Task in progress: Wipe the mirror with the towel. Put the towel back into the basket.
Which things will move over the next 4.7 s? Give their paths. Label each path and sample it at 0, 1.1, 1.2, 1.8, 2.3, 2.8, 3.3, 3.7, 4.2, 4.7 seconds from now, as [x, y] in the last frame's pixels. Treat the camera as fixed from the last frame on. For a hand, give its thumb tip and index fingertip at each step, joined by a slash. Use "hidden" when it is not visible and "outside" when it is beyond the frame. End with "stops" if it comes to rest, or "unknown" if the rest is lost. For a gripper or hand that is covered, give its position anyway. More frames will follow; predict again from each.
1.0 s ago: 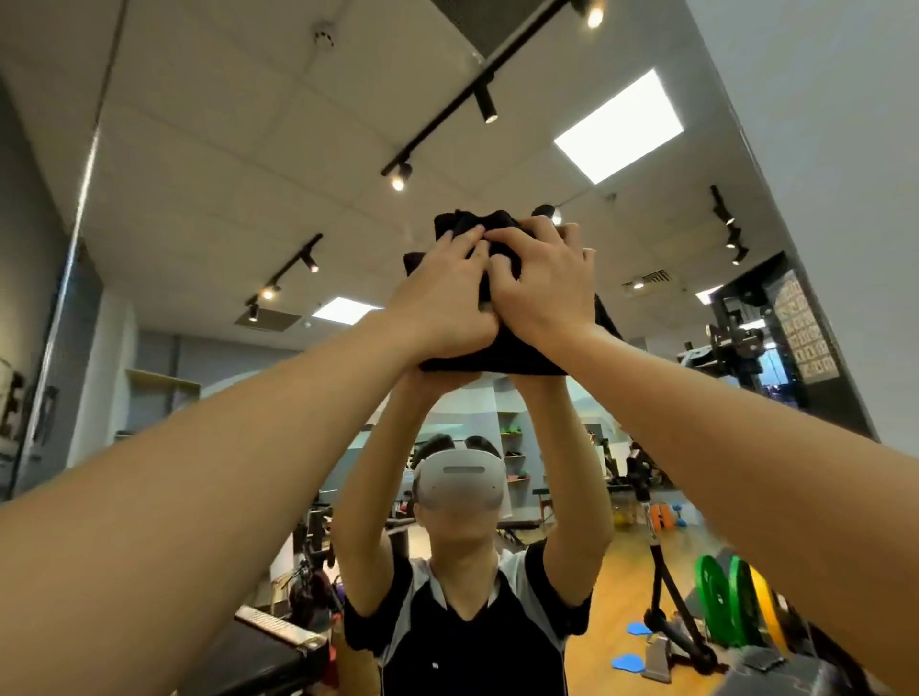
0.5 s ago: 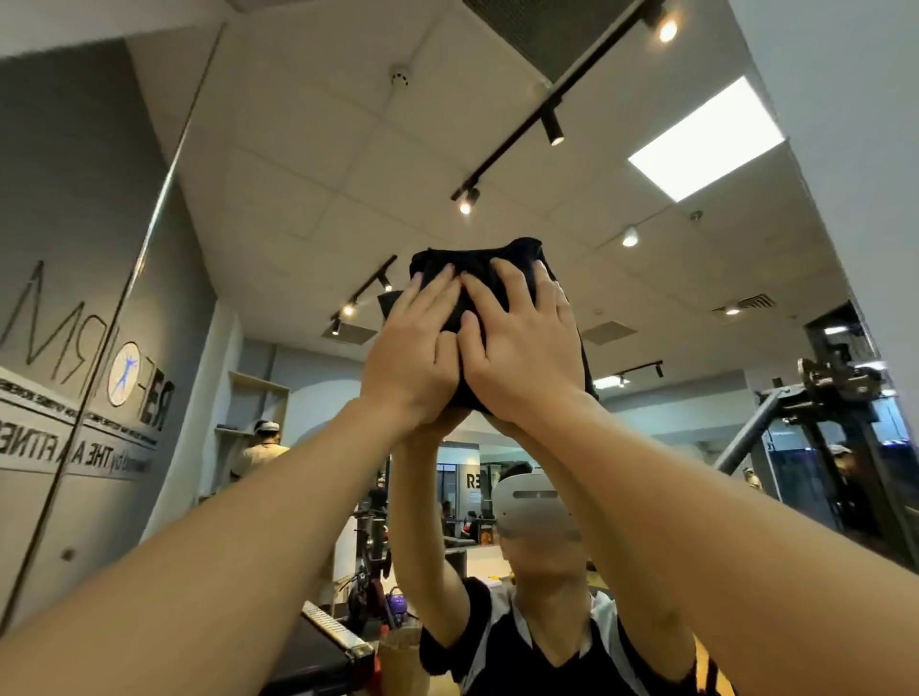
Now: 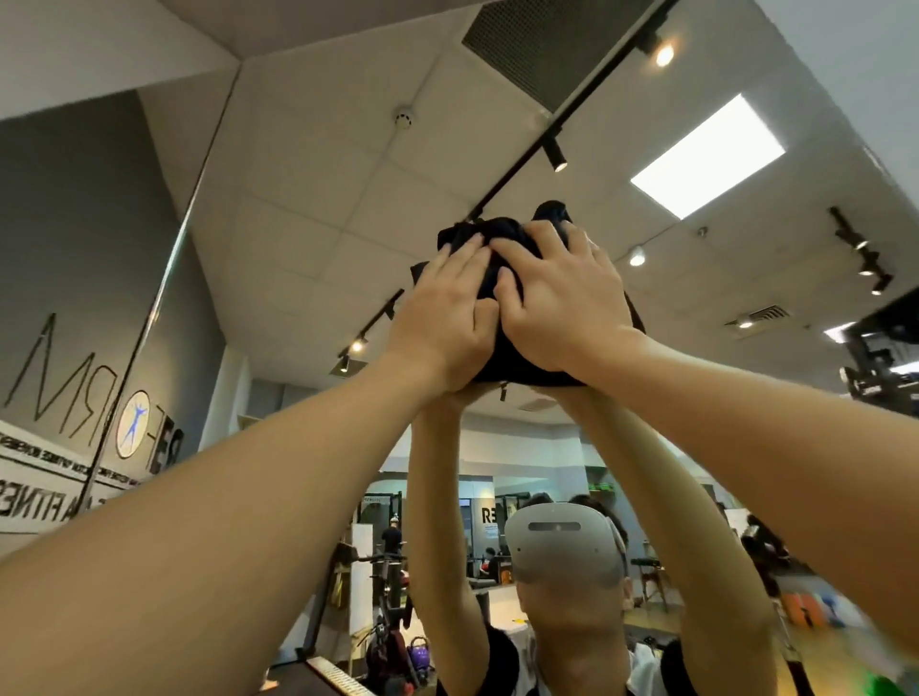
black towel: [510, 299] [416, 103] [416, 103] outside outside hidden hidden hidden hidden hidden
left hand: [487, 287]/[486, 239] [404, 117]/[408, 86] [400, 128]/[401, 103] outside outside unknown
right hand: [503, 265]/[499, 237] [397, 86]/[419, 77] [391, 84]/[422, 86] outside outside unknown

